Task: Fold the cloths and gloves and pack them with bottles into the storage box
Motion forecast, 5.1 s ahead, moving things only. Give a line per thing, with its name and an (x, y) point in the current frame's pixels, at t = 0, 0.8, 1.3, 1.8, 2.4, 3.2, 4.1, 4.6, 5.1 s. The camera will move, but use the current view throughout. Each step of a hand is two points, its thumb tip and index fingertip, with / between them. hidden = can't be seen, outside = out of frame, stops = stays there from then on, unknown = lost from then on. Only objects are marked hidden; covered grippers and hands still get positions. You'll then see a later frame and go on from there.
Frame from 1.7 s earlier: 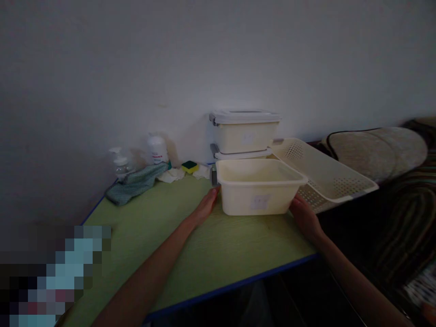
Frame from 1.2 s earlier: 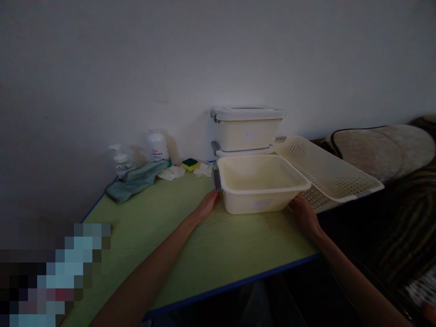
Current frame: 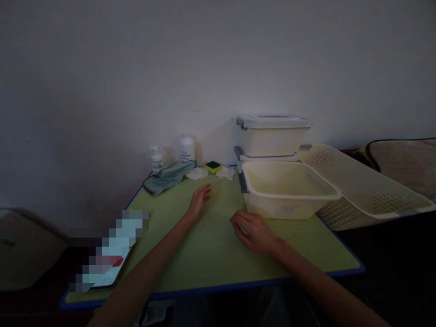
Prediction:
white bottle with teal label: (187, 152) (187, 152) (188, 152) (188, 152) (199, 152) (198, 193) (206, 202) (213, 187) (283, 159)
left hand: (206, 186)/(210, 184) (193, 166)/(183, 159) (196, 155)/(184, 147) (198, 152)/(184, 146) (207, 148)/(196, 140) (185, 168)/(191, 170) (193, 177)/(187, 173) (184, 160)/(184, 163) (252, 154)/(249, 142)
right hand: (236, 223)/(230, 226) (217, 203)/(216, 206) (217, 205)/(216, 207) (216, 204)/(216, 207) (211, 200)/(216, 186) (208, 209)/(207, 191) (214, 232)/(219, 201) (232, 213)/(228, 176) (304, 177)/(297, 150)

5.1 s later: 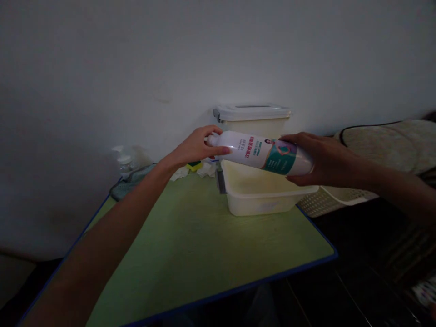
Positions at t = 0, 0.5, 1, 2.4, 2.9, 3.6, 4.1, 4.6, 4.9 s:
white bottle with teal label: (262, 153) (268, 169) (264, 183) (260, 187) (264, 186) stops
left hand: (227, 151)/(224, 138) (240, 177)/(246, 161) (240, 187)/(244, 178) (239, 192)/(241, 182) (206, 170)/(205, 168) (183, 193)/(185, 188) (181, 175)/(178, 171) (166, 174)/(164, 167) (154, 160)/(156, 158)
right hand: (282, 174)/(274, 144) (295, 182)/(278, 161) (286, 195)/(274, 181) (270, 183)/(265, 183) (223, 187)/(220, 190) (197, 211)/(195, 213) stops

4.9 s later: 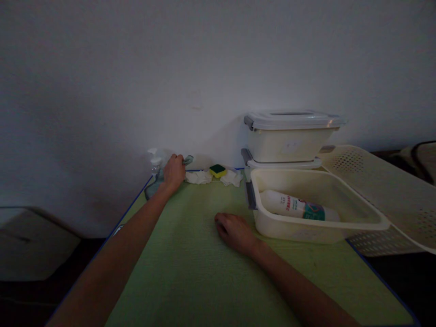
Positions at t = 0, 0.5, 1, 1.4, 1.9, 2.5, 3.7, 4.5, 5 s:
gray-green cleaning cloth: (160, 182) (204, 158) (204, 211) (206, 210) (207, 212) (186, 218) (184, 202) (204, 237) (205, 257)
left hand: (182, 164)/(184, 162) (191, 135)/(186, 134) (177, 204)/(172, 190) (185, 211)/(186, 193) (186, 205)/(183, 206) (183, 186)/(188, 179) (82, 154)/(78, 149) (165, 196)/(170, 194) (150, 264)/(158, 265)
right hand: (220, 224)/(216, 226) (223, 205)/(216, 200) (228, 218)/(227, 194) (230, 217)/(228, 190) (230, 218)/(224, 197) (213, 209)/(200, 177) (260, 141)/(269, 139) (230, 199)/(223, 197) (252, 263)/(241, 261)

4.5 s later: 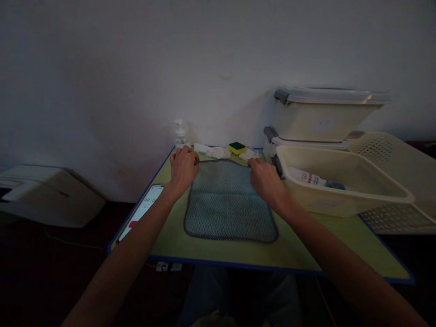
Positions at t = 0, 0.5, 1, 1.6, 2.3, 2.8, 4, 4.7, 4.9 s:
gray-green cleaning cloth: (229, 200) (230, 214) stops
left hand: (195, 162)/(198, 161) (185, 214)/(192, 215) (183, 222)/(190, 229) (185, 231)/(193, 235) (193, 233)/(196, 236) (193, 233)/(195, 236) (192, 231)/(193, 234) (219, 211)/(221, 207) (233, 215)/(233, 195)
right hand: (257, 168)/(248, 168) (274, 221)/(264, 219) (280, 229)/(273, 232) (284, 242)/(271, 238) (277, 241)/(268, 238) (272, 240)/(267, 238) (281, 228)/(276, 236) (265, 217)/(247, 210) (246, 210)/(233, 194)

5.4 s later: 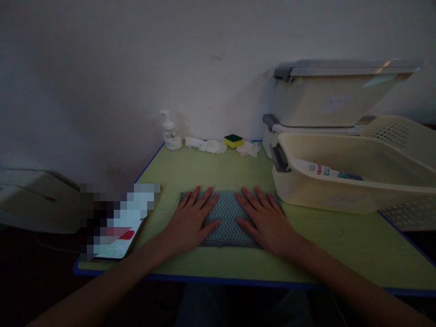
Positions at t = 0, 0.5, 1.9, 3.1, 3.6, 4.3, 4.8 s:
left hand: (218, 220)/(218, 195) (213, 222)/(213, 195) (274, 250)/(268, 245) (272, 243)/(267, 249) (271, 238)/(266, 243) (249, 212)/(249, 214) (216, 223)/(217, 197)
right hand: (238, 219)/(236, 196) (248, 222)/(245, 198) (292, 239)/(291, 240) (294, 240)/(295, 234) (289, 239)/(281, 239) (301, 218)/(287, 216) (244, 222)/(244, 198)

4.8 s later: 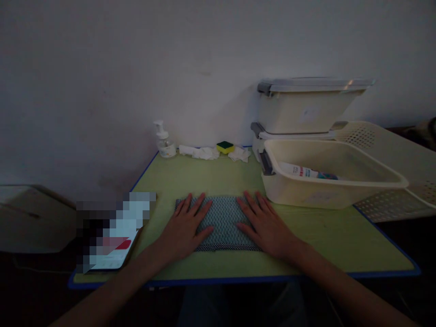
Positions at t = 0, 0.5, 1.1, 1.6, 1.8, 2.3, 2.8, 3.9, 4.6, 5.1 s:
gray-green cleaning cloth: (223, 223) (223, 223) (220, 222) (220, 212) (220, 215) (221, 209) (220, 211) (223, 211) (225, 212) (227, 216)
left hand: (211, 227)/(212, 202) (197, 219)/(192, 197) (184, 209)/(177, 203) (211, 173)/(210, 174) (235, 201)/(236, 205) (241, 214)/(241, 215) (235, 223)/(241, 219) (239, 222)/(245, 218) (242, 229)/(249, 221) (222, 244)/(230, 243)
right hand: (237, 224)/(237, 201) (241, 225)/(241, 202) (269, 249)/(263, 237) (237, 271)/(227, 243) (236, 269)/(226, 242) (262, 226)/(254, 224) (261, 217)/(255, 219) (268, 219)/(259, 220) (267, 221)/(251, 219) (263, 220)/(252, 219)

